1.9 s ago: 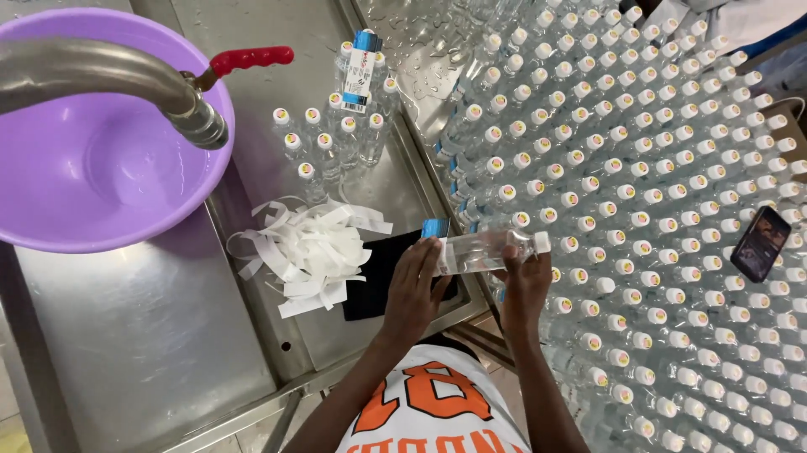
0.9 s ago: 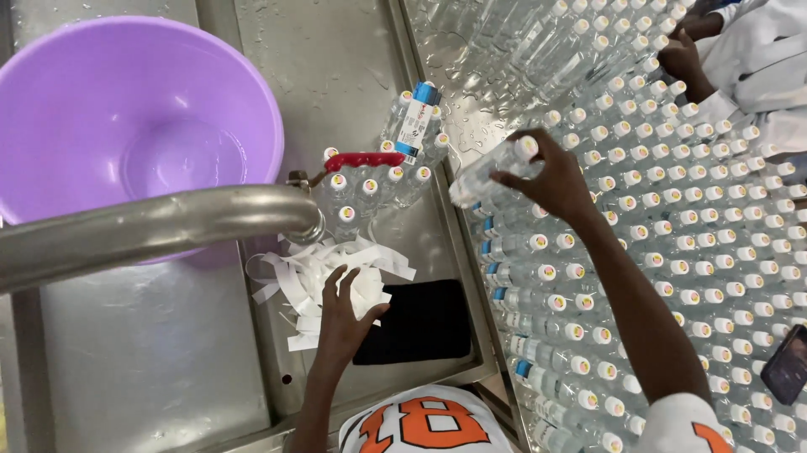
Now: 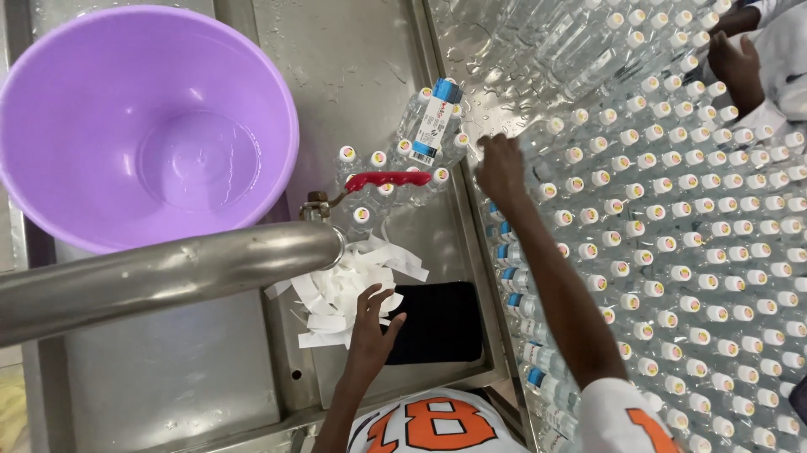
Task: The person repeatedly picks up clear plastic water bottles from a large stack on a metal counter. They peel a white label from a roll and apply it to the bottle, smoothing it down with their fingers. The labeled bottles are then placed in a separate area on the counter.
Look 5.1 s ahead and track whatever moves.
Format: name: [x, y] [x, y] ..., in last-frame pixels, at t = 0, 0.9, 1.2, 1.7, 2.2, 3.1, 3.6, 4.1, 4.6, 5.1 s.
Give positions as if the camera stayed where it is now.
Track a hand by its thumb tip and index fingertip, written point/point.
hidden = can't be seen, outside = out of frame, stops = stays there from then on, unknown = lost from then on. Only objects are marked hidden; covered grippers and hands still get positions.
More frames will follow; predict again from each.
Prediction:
clear water bottle with white cap: [429, 186] [436, 316] [451, 329] stops
blue and white label: hidden hidden hidden [437, 121] [460, 320] [500, 380] [514, 380] [491, 359] [479, 361] [487, 355]
left hand: [402, 314]/[393, 291] [404, 309]/[398, 297] [400, 307]/[394, 295] [395, 304]/[389, 293] [435, 315]/[428, 288] [495, 364]/[500, 354] [495, 366]/[507, 353] [459, 335]/[465, 319] [481, 348]/[478, 322] [493, 362]/[496, 350]
right hand: [490, 168]/[479, 143] [419, 295]/[439, 281] [442, 250]/[449, 238] [431, 170]/[428, 161] [458, 290]/[462, 273] [505, 373]/[510, 354] [529, 372]/[525, 364] [536, 370]/[524, 371] [506, 359]/[499, 350] [499, 358]/[490, 355]

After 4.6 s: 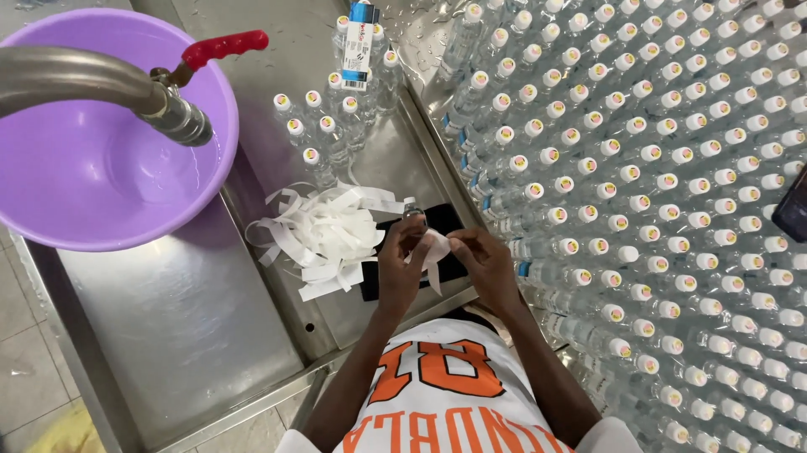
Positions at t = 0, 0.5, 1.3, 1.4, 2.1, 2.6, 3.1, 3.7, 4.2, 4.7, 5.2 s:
blue and white label: [435, 252] [438, 243] [416, 237] [417, 234] [411, 208] [404, 225] [408, 255] [423, 265] stops
white backing paper strip: hidden hidden [366, 237] [358, 236] [308, 209] hidden hidden hidden hidden hidden hidden
left hand: [427, 236]/[421, 214] [440, 244]/[442, 234] [331, 220]/[337, 218] [322, 220]/[328, 217] [320, 224]/[279, 216] [351, 237]/[376, 251] [397, 249]/[396, 251] [412, 267]/[407, 272] stops
right hand: [452, 239]/[448, 236] [444, 239]/[439, 241] [453, 235]/[447, 237] [458, 231]/[453, 231] [437, 225]/[425, 212] [440, 248]/[422, 242] [464, 263]/[458, 250] [438, 262]/[441, 266] [439, 259]/[444, 264] [439, 259]/[442, 262] [429, 264]/[445, 259]

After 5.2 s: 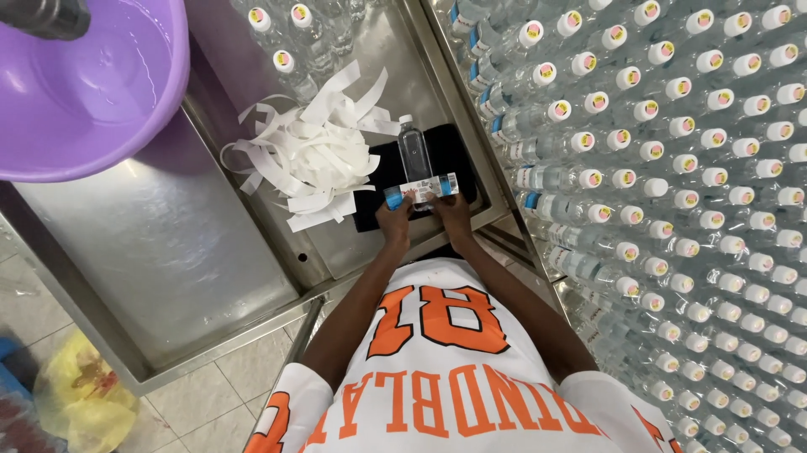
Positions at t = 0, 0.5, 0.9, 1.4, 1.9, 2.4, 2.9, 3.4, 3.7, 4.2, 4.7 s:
clear water bottle with white cap: [415, 159] [413, 158] [390, 185] [395, 195] [442, 181] [391, 175] outside outside hidden hidden hidden
blue and white label: [421, 190] [434, 179] [429, 182] [434, 205] [418, 160] [410, 179] [398, 35] hidden hidden hidden hidden
left hand: [412, 193]/[407, 197] [390, 181]/[380, 166] [388, 146]/[378, 150] [415, 147]/[372, 146] [469, 190]/[428, 141] [438, 184]/[414, 147] [377, 157]/[326, 124] [369, 154]/[355, 139] [331, 135]/[370, 164] [336, 157]/[326, 103] [328, 160]/[332, 110]
right hand: [427, 192]/[444, 186] [426, 197]/[449, 168] [424, 206]/[430, 178] [433, 186]/[430, 182] [475, 139]/[507, 118] [456, 163]/[489, 100] outside outside [362, 17]/[362, 4] [337, 205]/[318, 141] [300, 176]/[273, 114]

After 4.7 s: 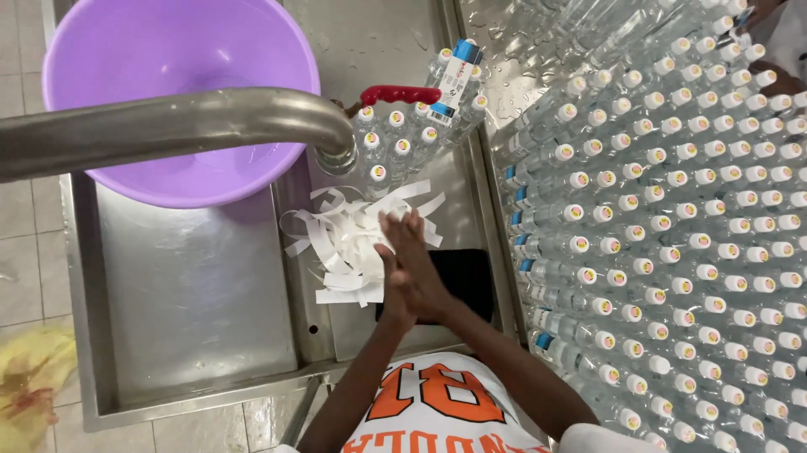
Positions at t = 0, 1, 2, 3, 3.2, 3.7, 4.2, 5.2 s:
clear water bottle with white cap: [377, 184] [406, 197] [464, 292] stops
blue and white label: hidden hidden [455, 81] [462, 284] [466, 292] [490, 309] [498, 313] [485, 308]
left hand: [407, 265]/[416, 225] [301, 252]/[341, 273] [360, 244]/[375, 267] [443, 261]/[442, 241] [456, 274]/[457, 265] [485, 299]/[484, 289] [505, 320]/[510, 306] [494, 309]/[494, 303]
right hand: [391, 275]/[381, 221] [402, 210]/[429, 186] [447, 234]/[459, 220] [463, 253]/[486, 213] [472, 278]/[483, 253] [490, 314]/[502, 294] [510, 318]/[519, 303] [517, 307]/[510, 307]

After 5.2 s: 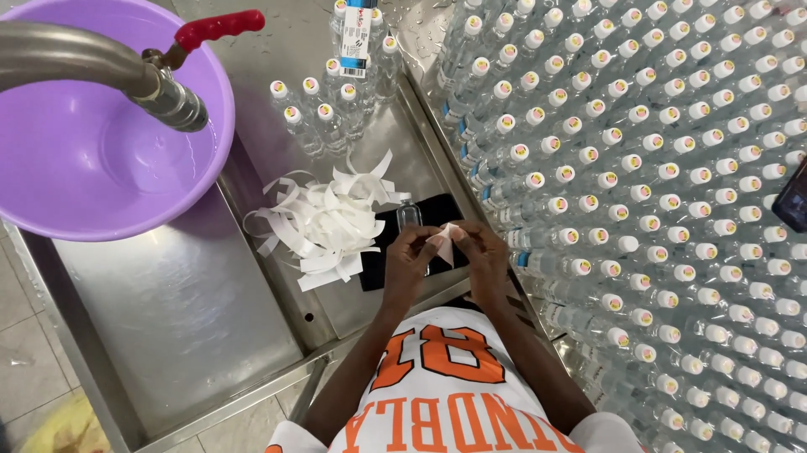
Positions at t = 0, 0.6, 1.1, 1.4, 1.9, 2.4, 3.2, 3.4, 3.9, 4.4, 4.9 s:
blue and white label: [444, 243] [435, 254] [439, 232] [467, 225] [438, 226] [418, 212] [431, 206] [456, 208] [420, 212] [415, 237] [422, 257]
white backing paper strip: hidden hidden hidden hidden [409, 233] [377, 201] [355, 206] [321, 206] hidden hidden hidden
left hand: [439, 237]/[439, 232] [429, 232]/[422, 208] [418, 229]/[430, 227] [429, 233]/[432, 222] [405, 224]/[412, 229] [360, 194]/[374, 196] [330, 199]/[341, 203] [291, 202]/[303, 209] [384, 212]/[409, 211] [400, 226]/[396, 225] [408, 255]/[406, 256]
right hand: [456, 227]/[453, 230] [449, 229]/[450, 224] [456, 223]/[452, 225] [439, 231]/[433, 232] [421, 223]/[417, 230] [449, 209]/[441, 212] [470, 207]/[464, 209] [495, 204]/[488, 203] [431, 239]/[421, 234] [460, 256]/[452, 250] [440, 255]/[439, 252]

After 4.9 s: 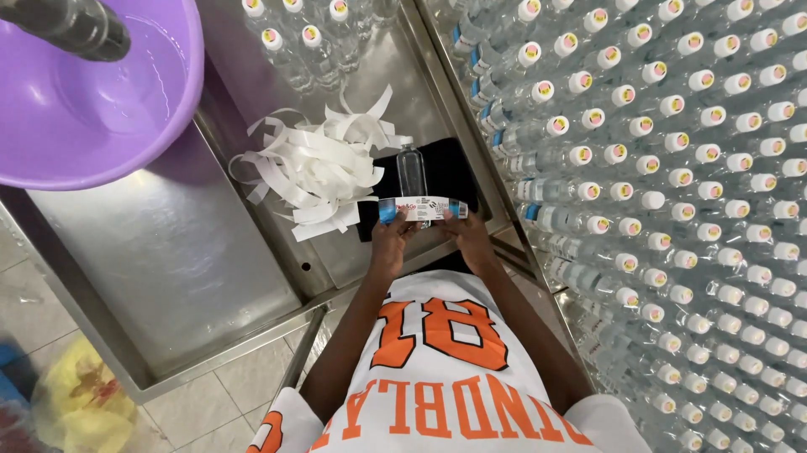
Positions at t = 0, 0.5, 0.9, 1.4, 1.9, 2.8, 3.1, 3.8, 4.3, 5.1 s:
clear water bottle with white cap: [412, 180] [412, 180] [412, 180] [412, 180] [412, 179] [407, 198] [396, 207] [411, 209] [423, 177] outside
blue and white label: [422, 209] [418, 210] [417, 210] [418, 210] [416, 210] [436, 200] [434, 195] [382, 200] [437, 159] [390, 163]
left hand: [407, 208]/[404, 208] [405, 207]/[399, 215] [406, 207]/[399, 216] [406, 208]/[398, 216] [410, 206]/[402, 210] [395, 161]/[377, 163] [395, 168]/[369, 167] [463, 193]/[422, 147] [454, 194]/[438, 163] [424, 177]/[399, 140]
right hand: [442, 209]/[441, 204] [436, 203]/[441, 205] [437, 203]/[439, 206] [436, 204]/[439, 207] [430, 207]/[435, 206] [437, 217]/[478, 173] [422, 220]/[431, 190] [449, 210]/[479, 150] [517, 157]/[557, 139] [441, 159]/[441, 94]

